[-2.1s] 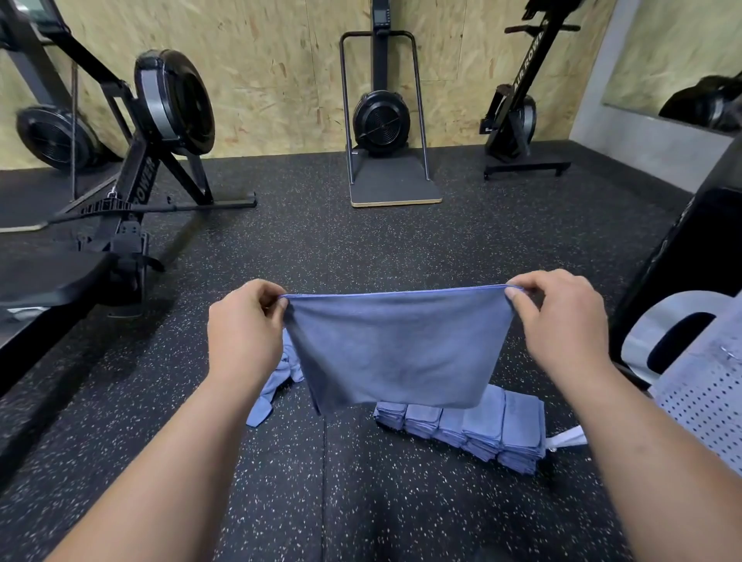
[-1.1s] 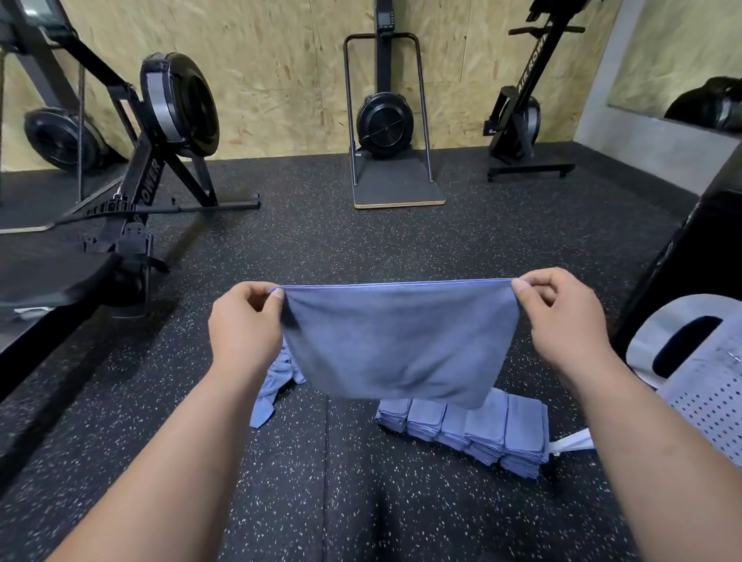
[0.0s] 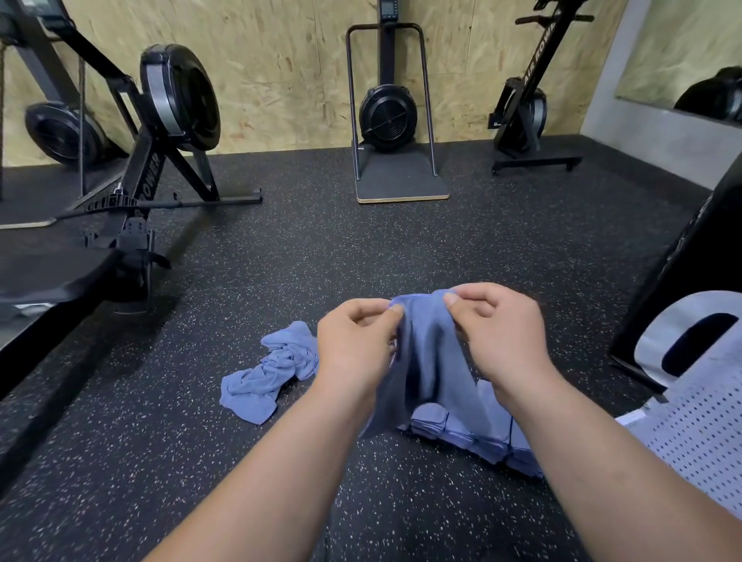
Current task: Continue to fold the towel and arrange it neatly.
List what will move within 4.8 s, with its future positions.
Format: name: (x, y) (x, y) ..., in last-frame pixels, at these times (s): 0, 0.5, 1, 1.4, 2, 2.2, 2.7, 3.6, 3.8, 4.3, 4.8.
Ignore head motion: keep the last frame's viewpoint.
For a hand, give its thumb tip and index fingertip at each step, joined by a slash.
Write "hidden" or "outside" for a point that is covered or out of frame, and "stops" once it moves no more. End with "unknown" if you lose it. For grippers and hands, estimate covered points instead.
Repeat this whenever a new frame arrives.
blue towel: (425, 359) (422, 393) (426, 373) (452, 375) (417, 353) (432, 358) (415, 359) (435, 392) (418, 402) (399, 348) (385, 318)
left hand: (398, 310)/(395, 310) (412, 316)/(412, 314) (411, 320)/(432, 307) (403, 346)/(403, 336) (368, 312)/(366, 307) (360, 300)/(362, 297) (366, 310)/(370, 312) (409, 318)/(413, 308) (410, 328)/(410, 318) (360, 279)/(363, 273) (270, 279)/(276, 274)
right hand: (449, 296)/(451, 297) (426, 312)/(425, 309) (427, 318)/(432, 307) (459, 299)/(457, 289) (486, 290)/(481, 286) (471, 313)/(471, 314) (478, 309)/(478, 311) (422, 322)/(420, 303) (425, 343)/(422, 336) (445, 365)/(450, 352) (474, 305)/(474, 297)

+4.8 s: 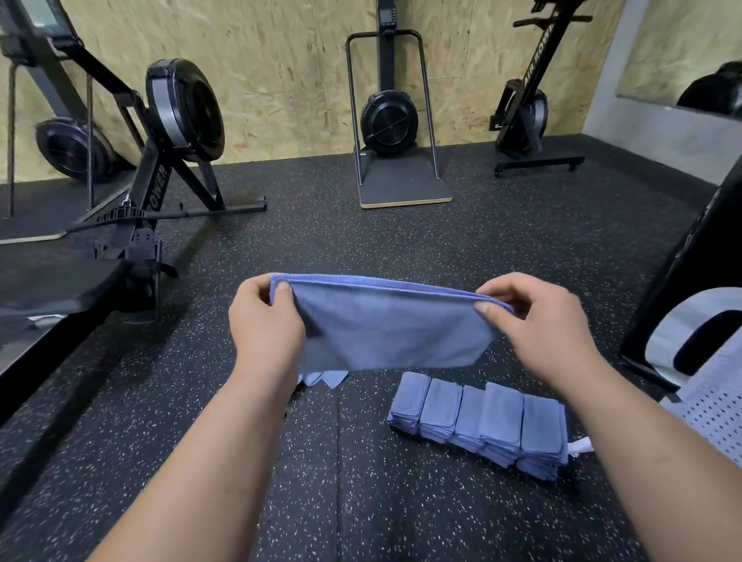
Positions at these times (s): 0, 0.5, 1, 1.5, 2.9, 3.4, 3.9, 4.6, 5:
blue towel: (392, 322) (415, 372) (407, 371) (410, 401) (438, 332) (420, 316) (426, 314) (423, 343) (430, 336)
left hand: (277, 286)/(283, 281) (425, 321)/(426, 304) (411, 326)/(418, 318) (423, 331)/(427, 333) (370, 297)/(361, 306) (314, 288)/(318, 284) (310, 275)/(311, 286) (313, 301)/(301, 283) (329, 295)/(318, 279)
right hand: (480, 308)/(480, 300) (445, 324)/(443, 314) (449, 324)/(442, 319) (442, 339)/(446, 329) (542, 273)/(549, 273) (522, 299)/(530, 295) (537, 273)/(539, 273) (518, 294)/(542, 251) (529, 294)/(518, 276)

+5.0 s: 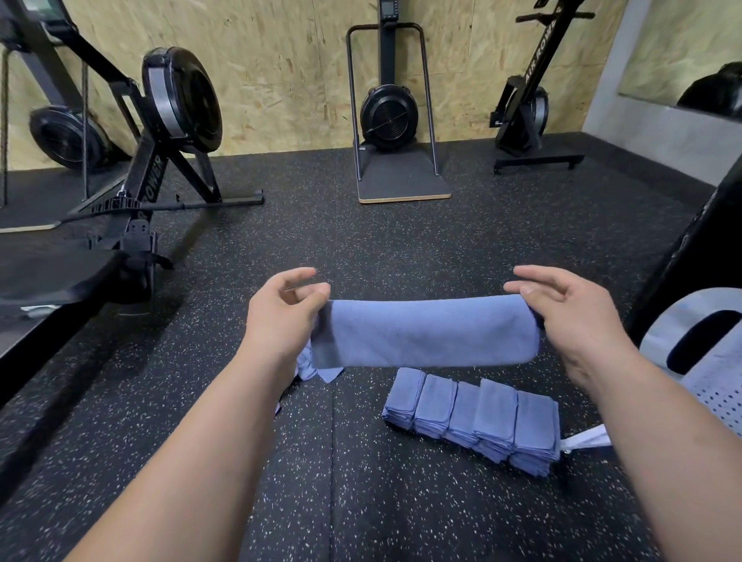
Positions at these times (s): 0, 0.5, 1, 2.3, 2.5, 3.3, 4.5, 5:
blue towel: (425, 331) (426, 328) (429, 326) (431, 319) (433, 326) (412, 316) (469, 361) (464, 395)
left hand: (325, 289)/(314, 272) (338, 339)/(353, 300) (334, 309)/(338, 307) (337, 305)/(331, 299) (347, 311)/(339, 314) (413, 329)/(403, 319) (459, 349)/(455, 364) (450, 392)/(447, 359)
right hand: (525, 290)/(515, 272) (514, 326)/(501, 286) (517, 302)/(505, 291) (522, 295)/(525, 292) (515, 301)/(518, 303) (439, 341)/(423, 313) (483, 372)/(491, 354) (481, 405)/(490, 387)

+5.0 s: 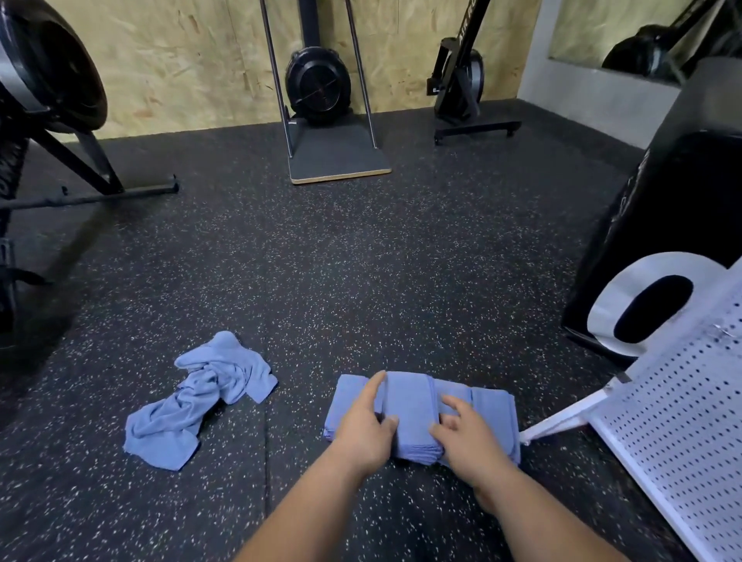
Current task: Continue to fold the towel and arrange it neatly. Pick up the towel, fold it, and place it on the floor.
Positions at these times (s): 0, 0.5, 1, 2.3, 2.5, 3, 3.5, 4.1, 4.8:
blue towel: (228, 366) (228, 366) (228, 366) (228, 366) (228, 366) (228, 366) (210, 388) (207, 490) outside
left hand: (391, 415)/(385, 372) (388, 403)/(400, 372) (396, 415)/(400, 383) (183, 460)/(174, 421) (181, 459)/(171, 422) (185, 465)/(178, 429) (193, 463)/(193, 421) (180, 462)/(189, 428) outside/(279, 530)
right hand: (429, 426)/(437, 398) (420, 410)/(421, 377) (421, 454)/(424, 414) (240, 424)/(240, 387) (235, 421)/(239, 388) (232, 407)/(251, 387) (216, 463)/(224, 456) (246, 489)/(179, 473) (337, 560)/outside

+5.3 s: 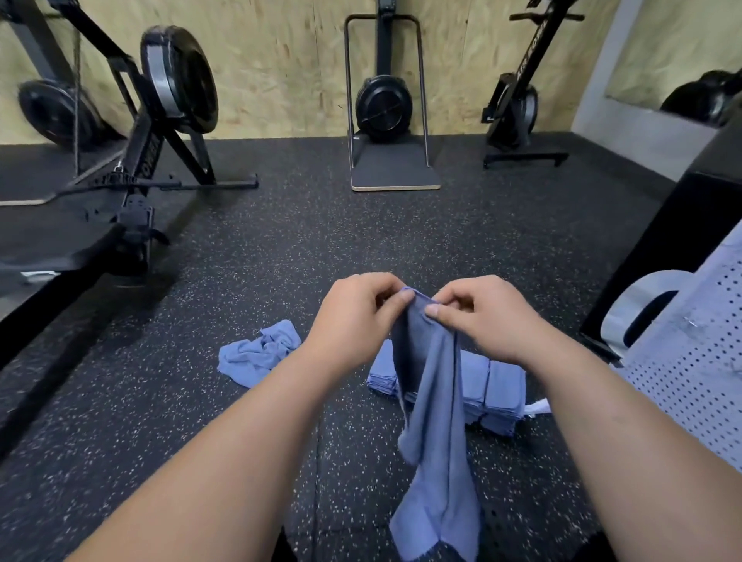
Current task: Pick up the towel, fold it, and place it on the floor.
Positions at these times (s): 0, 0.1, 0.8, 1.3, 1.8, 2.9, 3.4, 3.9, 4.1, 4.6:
blue towel: (435, 423) (428, 413) (416, 330) (426, 368) (416, 329) (420, 313) (435, 331) (460, 347) (434, 345) (433, 358)
left hand: (407, 292)/(405, 302) (404, 279)/(406, 290) (378, 257)/(380, 242) (427, 286)/(427, 285) (355, 253)/(359, 249) (332, 249)/(339, 249) (339, 261)/(342, 258) (414, 279)/(417, 261) (421, 286)/(428, 267) (436, 286)/(435, 277)
right hand: (428, 310)/(434, 317) (428, 303)/(432, 309) (462, 284)/(464, 287) (434, 286)/(432, 284) (468, 286)/(473, 289) (491, 297)/(497, 295) (517, 256)/(513, 257) (465, 282)/(453, 264) (448, 285)/(453, 285) (437, 288)/(453, 296)

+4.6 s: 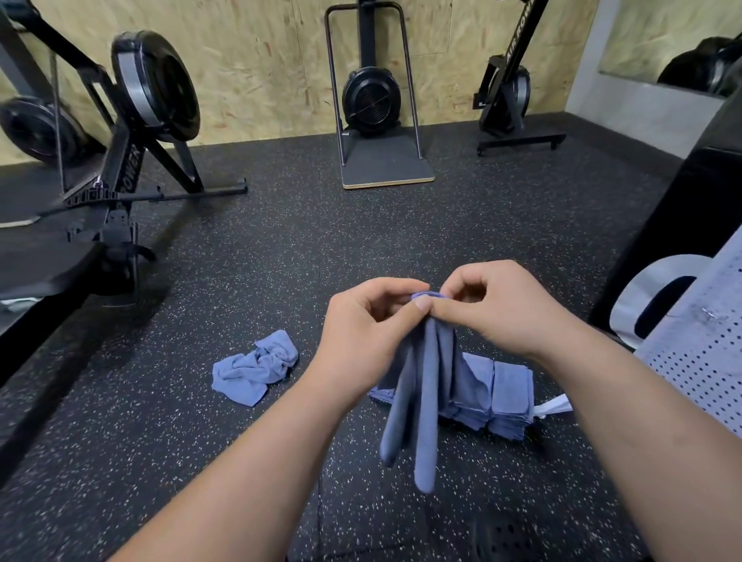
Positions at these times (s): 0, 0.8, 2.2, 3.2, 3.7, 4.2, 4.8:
blue towel: (425, 382) (395, 376) (404, 324) (404, 311) (433, 316) (425, 341) (414, 377)
left hand: (423, 303)/(422, 292) (356, 278)/(362, 273) (294, 281)/(295, 275) (283, 271)/(287, 276) (307, 260)/(307, 264) (340, 283)/(336, 293) (399, 299)/(401, 294)
right hand: (425, 305)/(444, 312) (442, 342)/(446, 331) (525, 266)/(524, 247) (533, 249)/(531, 255) (566, 224)/(560, 230) (492, 258)/(491, 265) (425, 286)/(416, 285)

